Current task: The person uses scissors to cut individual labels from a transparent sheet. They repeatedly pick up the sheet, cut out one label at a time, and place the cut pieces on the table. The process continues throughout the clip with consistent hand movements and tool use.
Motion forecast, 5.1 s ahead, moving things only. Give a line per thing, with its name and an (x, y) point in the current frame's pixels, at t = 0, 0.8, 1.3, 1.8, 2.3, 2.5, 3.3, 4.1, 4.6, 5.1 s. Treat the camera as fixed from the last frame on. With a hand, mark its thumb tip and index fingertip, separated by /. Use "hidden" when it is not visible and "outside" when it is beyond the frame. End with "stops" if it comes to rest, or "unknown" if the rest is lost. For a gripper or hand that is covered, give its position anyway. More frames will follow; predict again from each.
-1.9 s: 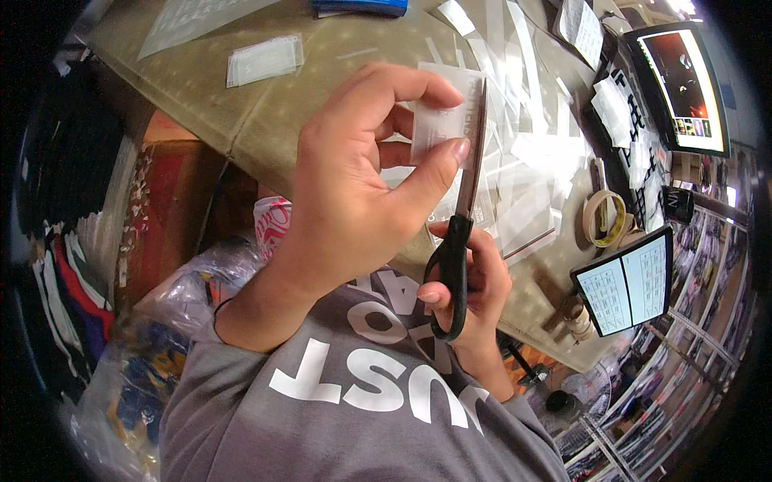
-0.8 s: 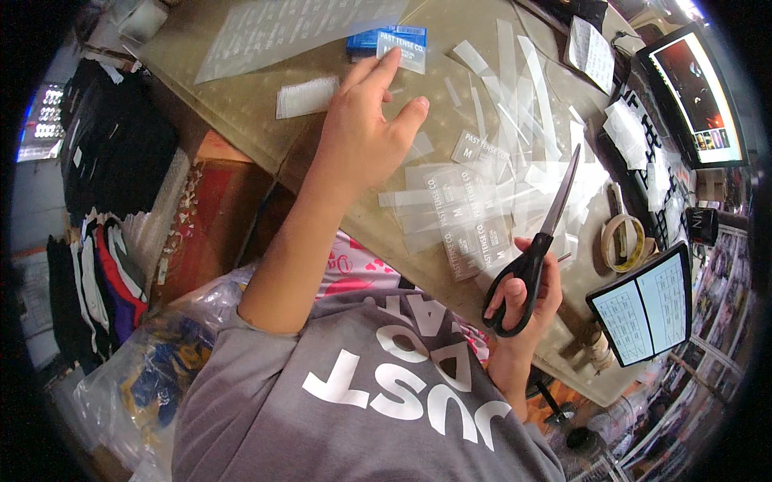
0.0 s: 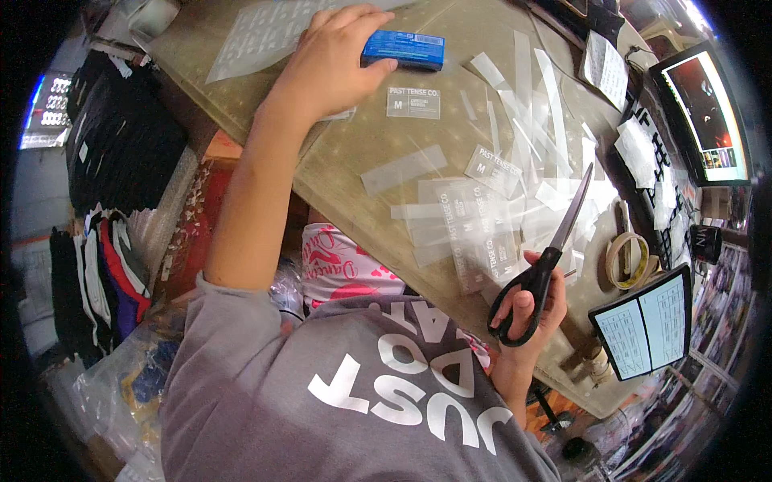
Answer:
black-handled scissors: (552, 254) (554, 257) (554, 257) (552, 257) (552, 256) (550, 255) (549, 257) (536, 258) (527, 265) (531, 262)
small translucent printed label: (414, 102) (414, 102) (409, 90) (394, 51) hidden hidden hidden hidden hidden hidden
small translucent printed label: (495, 170) (495, 170) (495, 170) (495, 170) (495, 170) (495, 170) (495, 169) (523, 155) (533, 182) (534, 188)
small blue box: (403, 49) (436, 20) (436, 20) (436, 20) (426, 6) (413, 27) (432, 39) stops
left hand: (386, 55)/(392, 17) (405, 68)/(397, 36) (394, 90)/(387, 72) (381, 62)/(375, 40) (404, 20)/outside (389, 37)/(388, 9) (477, 172)/(483, 145) (524, 155)/(524, 118) (543, 201)/(537, 166) (549, 208)/(543, 174)
right hand: (521, 292)/(528, 256) (524, 296)/(528, 259) (524, 295)/(528, 259) (521, 295)/(528, 258) (521, 295)/(527, 257) (518, 295)/(527, 257) (507, 291)/(528, 253) (489, 299)/(516, 254) (483, 312)/(511, 255) (482, 310)/(513, 252)

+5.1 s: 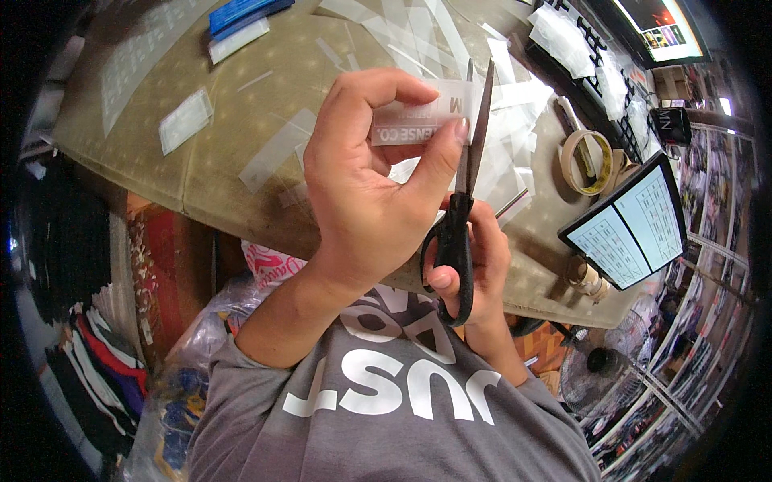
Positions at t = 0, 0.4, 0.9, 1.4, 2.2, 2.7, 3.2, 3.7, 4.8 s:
black-handled scissors: (461, 201) (465, 200) (498, 192) (496, 191) (495, 191) (494, 191) (491, 189) (510, 188) (452, 279)
small translucent printed label: (420, 113) (426, 109) (290, 59) (212, 32) (219, 16) (242, 36) hidden hidden hidden
small blue box: (250, 13) (250, 13) (250, 13) (250, 13) (250, 13) (250, 13) outside (242, 15) (242, 15)
translucent sheet of printed labels: (370, 177) (370, 177) (370, 177) (370, 177) (370, 177) (370, 177) (370, 177) (370, 177) (423, 78)
left hand: (453, 130)/(427, 91) (456, 125)/(427, 79) (324, 66)/(291, 26) (219, 25)/(219, 24) (228, 14)/(218, 16) (250, 34)/(237, 14) outside (326, 109)/(315, 52) (402, 117)/(378, 16)
right hand: (415, 278)/(438, 195) (418, 276)/(441, 196) (454, 254)/(467, 190) (463, 249)/(468, 189) (459, 252)/(463, 191) (460, 251)/(464, 190) (457, 251)/(463, 191) (463, 248)/(475, 183) (457, 352)/(430, 268)

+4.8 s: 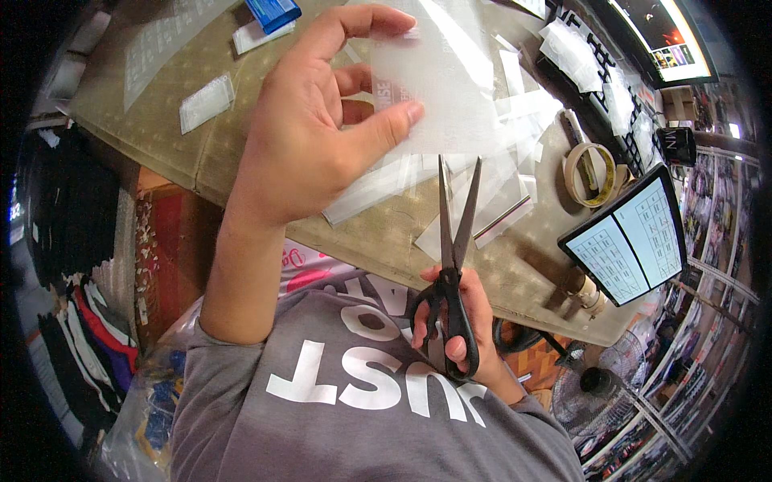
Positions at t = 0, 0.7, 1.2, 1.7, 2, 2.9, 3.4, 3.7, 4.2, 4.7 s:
black-handled scissors: (450, 276) (458, 254) (457, 257) (458, 255) (465, 242) (481, 215) (536, 164) (519, 146) (553, 132) (472, 207)
translucent sheet of printed labels: (434, 78) (463, 108) (468, 102) (471, 100) (481, 116) (465, 158) (405, 221) (386, 211) (405, 162) (378, 86)
left hand: (412, 112)/(396, 20) (424, 188)/(431, 56) (426, 196)/(434, 53) (432, 197)/(434, 53) (438, 215)/(443, 70) (444, 231)/(464, 135) (385, 236)/(427, 211) (363, 232)/(405, 203) (409, 283)/(426, 188) (441, 121)/(425, 69)
right hand: (450, 347)/(430, 266) (438, 336)/(437, 237) (419, 339)/(436, 244) (417, 332)/(439, 245) (421, 322)/(444, 235) (437, 269)/(459, 213) (469, 221)/(509, 164) (452, 214)/(494, 151) (481, 180)/(520, 133) (454, 310)/(445, 201)

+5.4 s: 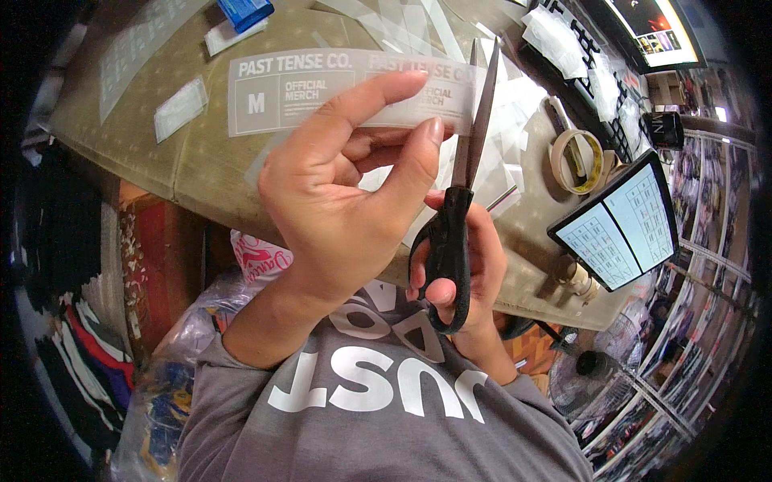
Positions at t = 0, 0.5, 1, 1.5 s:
black-handled scissors: (458, 196) (456, 216) (443, 234) (439, 230)
translucent sheet of printed labels: (355, 93) (377, 61) (412, 64) (411, 67)
left hand: (425, 133)/(409, 73) (412, 126)/(406, 72) (406, 164)/(410, 54) (400, 164)/(403, 56)
right hand: (429, 300)/(435, 190) (436, 300)/(429, 214) (436, 326)/(419, 226) (424, 321)/(418, 221)

